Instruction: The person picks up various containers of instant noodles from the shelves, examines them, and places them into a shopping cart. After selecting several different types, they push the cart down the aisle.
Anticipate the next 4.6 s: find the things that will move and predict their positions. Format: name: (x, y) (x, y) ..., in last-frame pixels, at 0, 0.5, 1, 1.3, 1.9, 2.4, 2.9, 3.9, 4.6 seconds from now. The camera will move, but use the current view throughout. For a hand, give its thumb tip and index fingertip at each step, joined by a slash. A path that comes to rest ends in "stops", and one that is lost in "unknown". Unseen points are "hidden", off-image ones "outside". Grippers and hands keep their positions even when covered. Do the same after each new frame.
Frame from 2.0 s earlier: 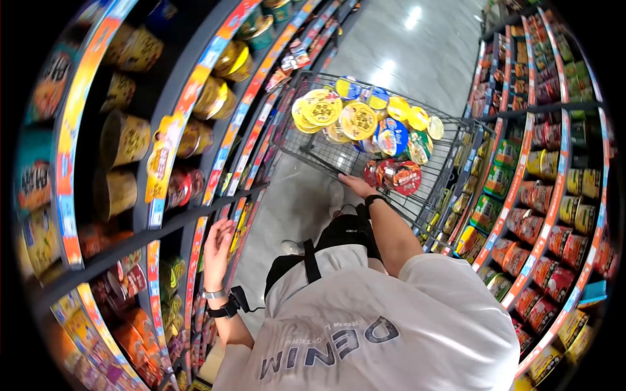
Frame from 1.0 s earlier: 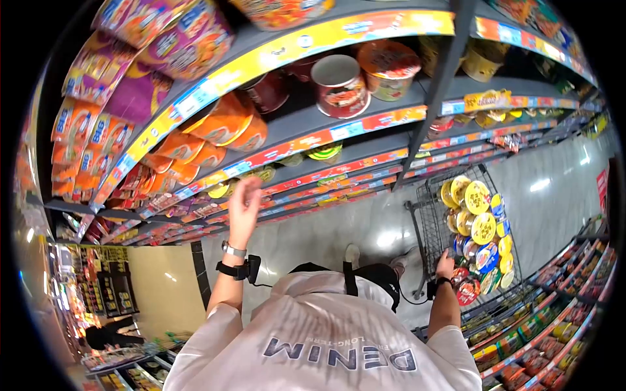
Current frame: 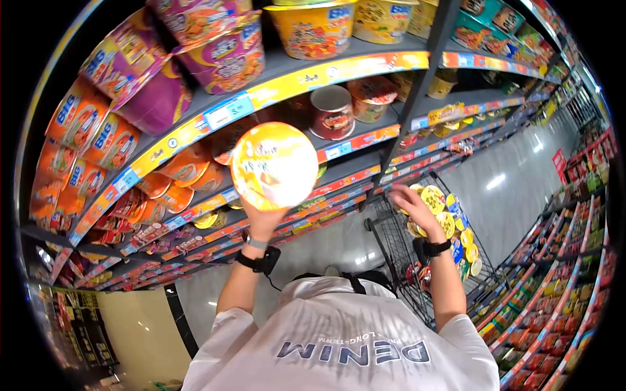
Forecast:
orange noodle cup: (274, 166) (400, 198) (422, 248) (409, 249) (388, 254) (415, 250) stops
orange noodle cup: (246, 154) (246, 154) (246, 154) (246, 154) (246, 154) (246, 154) (246, 154) (384, 183) (431, 240)
left hand: (293, 192)/(253, 163) (367, 221)/(370, 179) (385, 210)/(390, 183) (391, 207)/(395, 189) (393, 212)/(396, 200) (347, 199)/(352, 186) (231, 187)/(221, 171) (373, 165)/(374, 158) (408, 190)/(401, 188)
right hand: (396, 197)/(392, 186) (418, 207)/(407, 200) (428, 251)/(425, 254) (413, 251)/(409, 252) (396, 257)/(397, 257) (415, 244)/(410, 247) (311, 155)/(306, 150) (414, 180)/(409, 168) (440, 245)/(432, 246)

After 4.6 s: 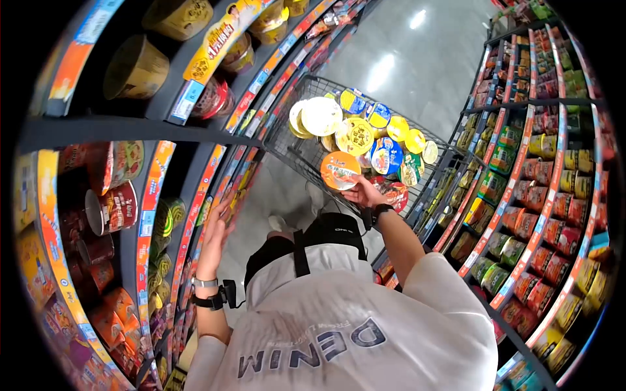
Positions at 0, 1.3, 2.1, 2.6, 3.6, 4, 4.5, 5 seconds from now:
orange noodle cup: (110, 322) (110, 322) (113, 327) (138, 319) (359, 174) (361, 182) stops
left hand: (222, 217)/(227, 199) (186, 265)/(182, 253) (118, 338)/(111, 336) (134, 329)/(117, 317) (232, 204)/(233, 186) (247, 198)/(248, 182) (228, 222)/(228, 206) (149, 314)/(154, 313)
right hand: (354, 173)/(346, 176) (314, 172)/(313, 174) (104, 336)/(99, 323) (124, 321)/(115, 308) (366, 182)/(359, 186) (368, 185)/(364, 188) (351, 200)/(352, 203) (315, 192)/(319, 187)

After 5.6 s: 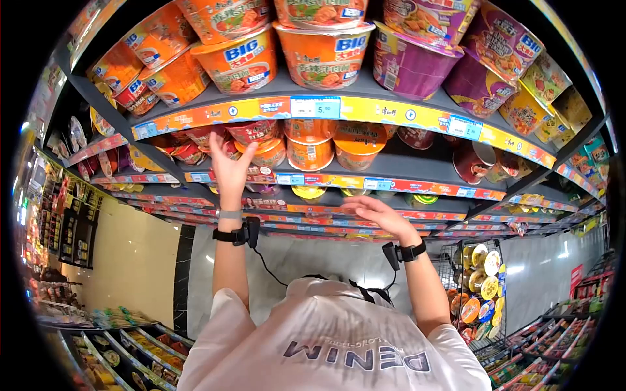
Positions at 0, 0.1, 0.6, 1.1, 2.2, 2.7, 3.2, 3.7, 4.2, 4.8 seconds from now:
red noodle cup: (252, 132) (252, 133) (254, 133) (245, 150) (477, 264) (458, 280) (443, 281) (462, 281) stops
left hand: (254, 140)/(220, 125) (263, 136)/(230, 118) (258, 144)/(224, 126) (267, 159)/(225, 140) (443, 243)/(457, 222) (466, 232)/(477, 209) (468, 242)/(477, 220) (474, 252)/(481, 241) (429, 226)/(435, 212) (219, 133)/(182, 126)
right hand: (358, 208)/(346, 199) (346, 209)/(335, 198) (329, 213)/(320, 195) (321, 215)/(311, 195) (491, 276)/(481, 272) (473, 281)/(466, 278) (453, 283)/(450, 288) (467, 277)/(462, 280) (458, 274)/(458, 273) (396, 233)/(394, 229)

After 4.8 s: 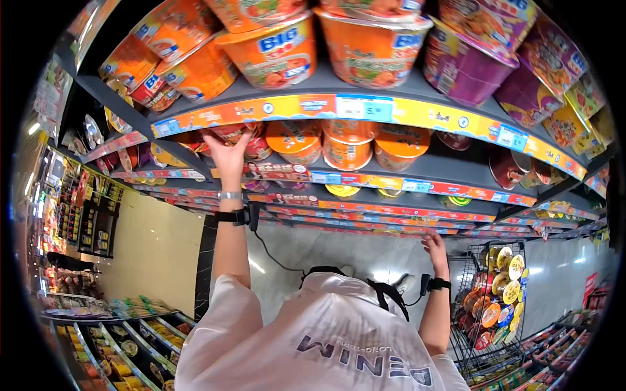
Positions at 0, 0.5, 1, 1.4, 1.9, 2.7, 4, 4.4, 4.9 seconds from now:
red noodle cup: (233, 133) (246, 163) (452, 237) (524, 252) (508, 269) (502, 257) (455, 256) stops
left hand: (249, 129)/(208, 122) (268, 185)/(243, 161) (415, 262)/(419, 224) (503, 254)/(512, 233) (489, 239)/(495, 216) (484, 242)/(487, 225) (447, 247)/(454, 232) (413, 245)/(419, 231) (327, 175)/(324, 158)
right hand: (429, 235)/(427, 229) (425, 230)/(425, 223) (449, 272)/(466, 212) (534, 264)/(529, 241) (518, 273)/(509, 267) (509, 257)/(505, 262) (488, 287)/(482, 294) (475, 296)/(477, 294) (458, 299)/(462, 294)

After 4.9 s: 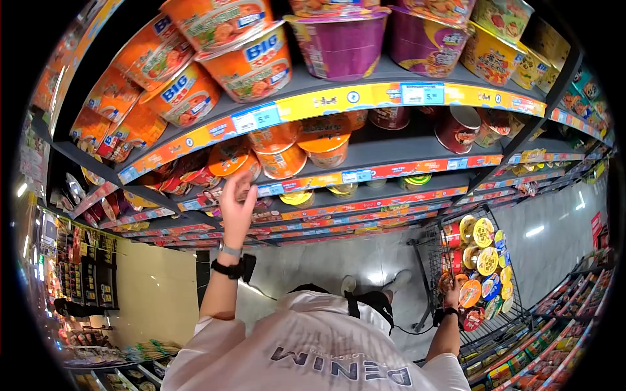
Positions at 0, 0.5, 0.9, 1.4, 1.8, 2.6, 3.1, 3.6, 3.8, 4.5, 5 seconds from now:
wire shopping cart: (471, 274) (471, 274) (471, 274) (471, 274) (471, 274) (471, 274) (471, 274) (471, 274) (471, 274) (453, 276) (423, 295)
orange noodle cup: (273, 138) (273, 138) (275, 140) (257, 134) (270, 140) (424, 270) (427, 268) (296, 299) stops
left hand: (255, 186)/(250, 172) (212, 176)/(198, 163) (262, 143)/(244, 128) (243, 139)/(242, 137) (264, 154)/(246, 126) (382, 242)/(383, 236) (357, 251)/(359, 246) (332, 257)/(336, 249) (312, 260)/(313, 259) (231, 282)/(236, 282) (193, 277)/(197, 278)
right hand: (450, 279)/(453, 273) (439, 267)/(438, 261) (432, 216)/(431, 208) (387, 239)/(385, 223) (367, 230)/(373, 201) (440, 271)/(431, 268) (427, 278)/(425, 279) (430, 287)/(428, 290) (427, 288)/(428, 289) (416, 313)/(419, 306) (379, 319)/(383, 315)

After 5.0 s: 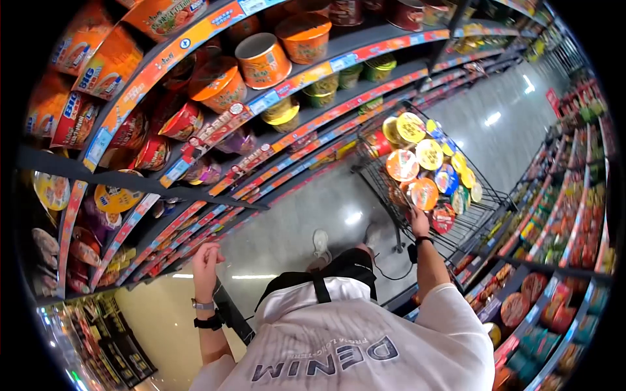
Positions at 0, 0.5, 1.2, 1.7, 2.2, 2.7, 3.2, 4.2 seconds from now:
wire shopping cart: (430, 181) (399, 220) (356, 249) (326, 256) stops
wide orange BIG noodle bowl: (85, 251) (85, 251) (85, 251) (85, 251) (91, 245) (101, 272) (185, 279) (382, 273)
left hand: (214, 246)/(219, 245) (183, 304)/(196, 300) (170, 331)/(171, 323) (124, 299)/(127, 295) (89, 258)/(92, 260) (97, 280)/(98, 282) (144, 285)/(147, 276) (145, 283)/(139, 273)
right hand: (412, 208)/(413, 204) (374, 242)/(376, 236) (332, 284)/(335, 279) (293, 284)/(298, 277) (156, 255)/(155, 250) (137, 283)/(134, 269) (201, 292)/(206, 277) (360, 275)/(355, 273)

